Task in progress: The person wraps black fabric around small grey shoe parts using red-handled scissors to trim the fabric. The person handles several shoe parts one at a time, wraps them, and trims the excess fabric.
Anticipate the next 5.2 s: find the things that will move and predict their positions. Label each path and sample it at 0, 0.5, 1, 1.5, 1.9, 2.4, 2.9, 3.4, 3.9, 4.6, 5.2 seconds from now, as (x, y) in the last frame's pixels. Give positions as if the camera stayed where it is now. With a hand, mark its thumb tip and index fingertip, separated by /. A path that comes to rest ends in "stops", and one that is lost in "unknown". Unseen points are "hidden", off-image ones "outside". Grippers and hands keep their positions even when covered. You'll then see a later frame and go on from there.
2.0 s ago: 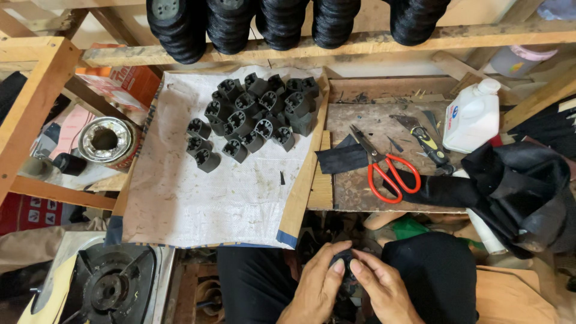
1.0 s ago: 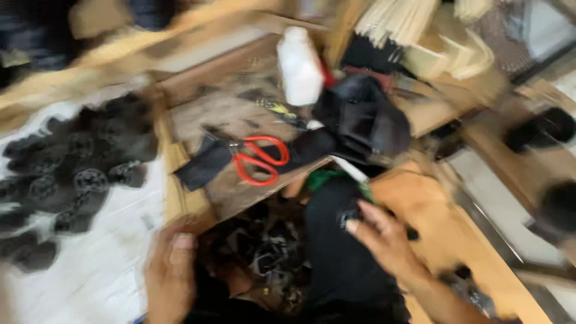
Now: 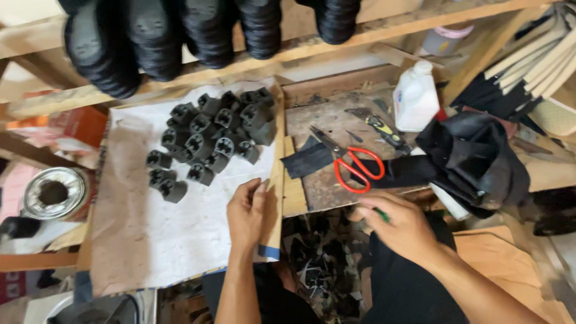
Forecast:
small black fabric piece: (306, 161) (293, 147) (289, 146) (299, 202) (318, 213) (331, 234) (330, 237) (332, 263) (338, 265) (337, 265) (342, 262)
grey plastic heel block: (248, 151) (248, 151) (248, 151) (248, 151) (248, 151) (244, 147) (268, 212) (304, 251) (313, 255) stops
left hand: (262, 189)/(259, 182) (259, 183)/(258, 177) (259, 180)/(257, 175) (285, 197)/(276, 179) (255, 183)/(247, 169) (241, 157)/(241, 130) (256, 214)/(252, 198) (291, 246)/(294, 232) (306, 254)/(310, 236) (313, 259)/(312, 238) (316, 256)/(314, 233)
right hand: (364, 213)/(362, 202) (312, 168)/(304, 155) (308, 149)/(304, 139) (315, 190)/(306, 186) (331, 213)/(327, 207) (341, 235)/(336, 234) (339, 240)/(333, 235) (335, 258)/(332, 257) (333, 255)/(336, 258) (333, 253)/(337, 255) (338, 253)/(343, 256)

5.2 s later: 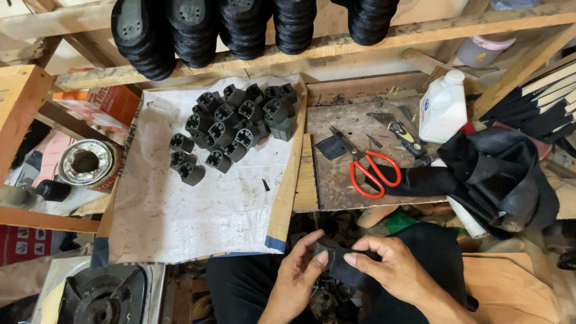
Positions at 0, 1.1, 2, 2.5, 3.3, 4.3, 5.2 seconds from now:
small black fabric piece: (351, 267) (360, 270) (357, 271) (348, 276) (347, 274) (346, 283) (342, 271)
grey plastic heel block: (325, 254) (332, 254) (329, 255) (325, 266) (332, 266) (329, 276) hidden
left hand: (326, 257)/(326, 235) (337, 262)/(330, 237) (335, 261)/(327, 239) (325, 273)/(323, 248) (342, 291)/(333, 248) (338, 288)/(340, 260) (326, 277)/(325, 268)
right hand: (348, 258)/(353, 262) (350, 256)/(352, 257) (350, 269)/(352, 263) (362, 265)/(364, 266) (356, 286)/(364, 275) (348, 273)/(350, 271) (352, 259)/(352, 260)

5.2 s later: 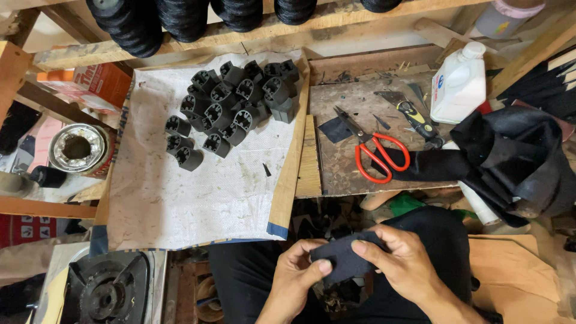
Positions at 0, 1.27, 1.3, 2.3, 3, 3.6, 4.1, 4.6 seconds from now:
small black fabric piece: (346, 257) (341, 266) (341, 267) (344, 269) (340, 268) (342, 268) (343, 278) (351, 282)
grey plastic heel block: hidden (333, 256) (332, 257) (337, 264) (333, 271) (333, 274) (336, 279) (336, 281)
left hand: (329, 263)/(328, 253) (347, 282)/(337, 245) (346, 281)/(336, 245) (346, 282)/(339, 261) (338, 281)/(341, 255) (341, 289)/(338, 276) (348, 299)/(342, 254) (346, 303)/(345, 258)
right hand: (356, 245)/(356, 246) (350, 270)/(355, 260) (352, 268)/(355, 258) (356, 260)/(362, 251) (360, 270)/(364, 261) (357, 283)/(359, 280) (362, 273)/(364, 271) (372, 267)/(373, 265)

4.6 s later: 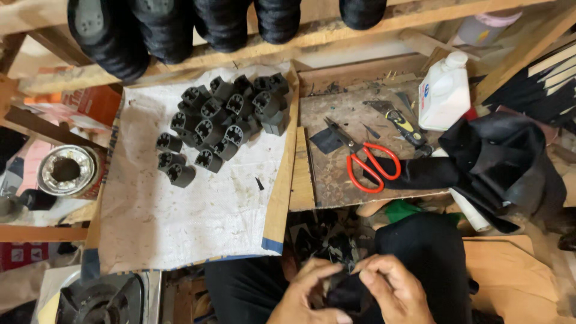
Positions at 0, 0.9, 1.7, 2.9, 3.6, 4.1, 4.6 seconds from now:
small black fabric piece: (347, 293) hidden (373, 105) stops
grey plastic heel block: (331, 293) (326, 245) (304, 168) (328, 211) (344, 260) (354, 292) (320, 268)
long black fabric strip: (423, 173) (423, 173) (406, 172) (372, 197) (244, 253) (358, 243) (380, 277)
bundle of black fabric: (502, 167) (502, 167) (502, 167) (489, 162) (487, 159) (495, 161) (495, 161)
left hand: (342, 315)/(340, 268) (337, 260)/(319, 242) (311, 177)/(295, 150) (312, 227)/(325, 183) outside (349, 311)/(348, 269) (325, 273)/(319, 239)
right hand: (367, 276)/(368, 274) (424, 240)/(413, 233) (403, 162)/(405, 143) (421, 217)/(408, 185) (509, 142)/(511, 133) (374, 262)/(381, 270) (388, 265)/(384, 260)

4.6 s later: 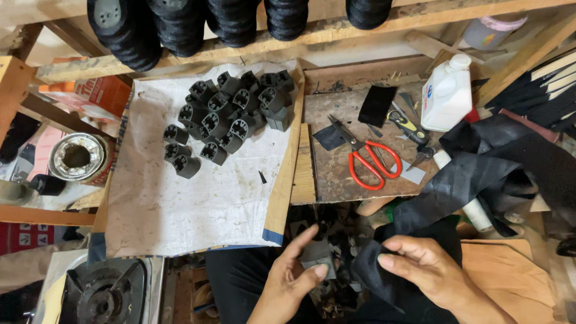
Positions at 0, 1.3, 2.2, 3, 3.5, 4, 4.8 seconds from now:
grey plastic heel block: (318, 262) (336, 262) (319, 261) (334, 263) (336, 261) (337, 263) (340, 266)
long black fabric strip: (376, 273) (366, 283) (372, 288) stops
left hand: (322, 267)/(318, 234) (335, 265)/(337, 240) (326, 274)/(313, 243) (339, 283)/(330, 246) (337, 276)/(330, 246) (340, 277)/(333, 247) (346, 280)/(334, 248)
right hand: (385, 262)/(381, 258) (356, 268)/(359, 265) (363, 274)/(367, 273) (354, 275)/(355, 274) (356, 270)/(360, 273) (356, 270)/(361, 272) (358, 271)/(365, 273)

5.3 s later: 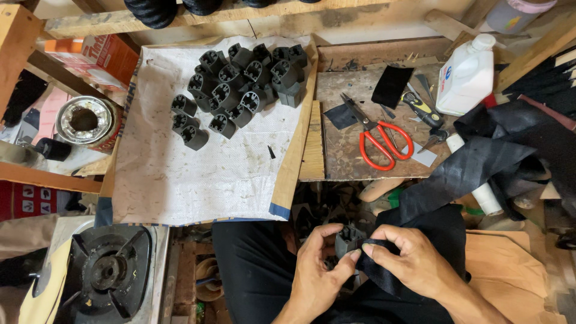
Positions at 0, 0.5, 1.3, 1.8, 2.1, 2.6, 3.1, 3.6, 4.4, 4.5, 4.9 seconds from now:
grey plastic heel block: (349, 243) (348, 246) (340, 262) (341, 263) (346, 254) (337, 249) (341, 262) (343, 264) (338, 257) (336, 258) (339, 252)
long black fabric strip: (379, 267) (377, 270) (370, 281) (368, 287) (367, 283) (364, 279) (358, 285) (355, 288) (362, 285) (361, 285) (354, 277)
left hand: (356, 256)/(343, 228) (355, 256)/(342, 232) (347, 273)/(342, 239) (341, 280)/(346, 247) (349, 279)/(346, 240) (342, 268)/(334, 233) (332, 283)/(342, 249) (328, 273)/(353, 252) (340, 283)/(340, 249) (336, 284)/(340, 252) (329, 267)/(347, 243)
right hand: (366, 248)/(370, 251) (366, 254)/(369, 251) (374, 270)/(377, 263) (368, 270)/(370, 265) (362, 265)/(366, 260) (374, 266)/(381, 261) (369, 265)/(371, 262) (364, 270)/(364, 266) (369, 270)/(372, 266) (367, 268)/(370, 264) (360, 258)/(360, 260)

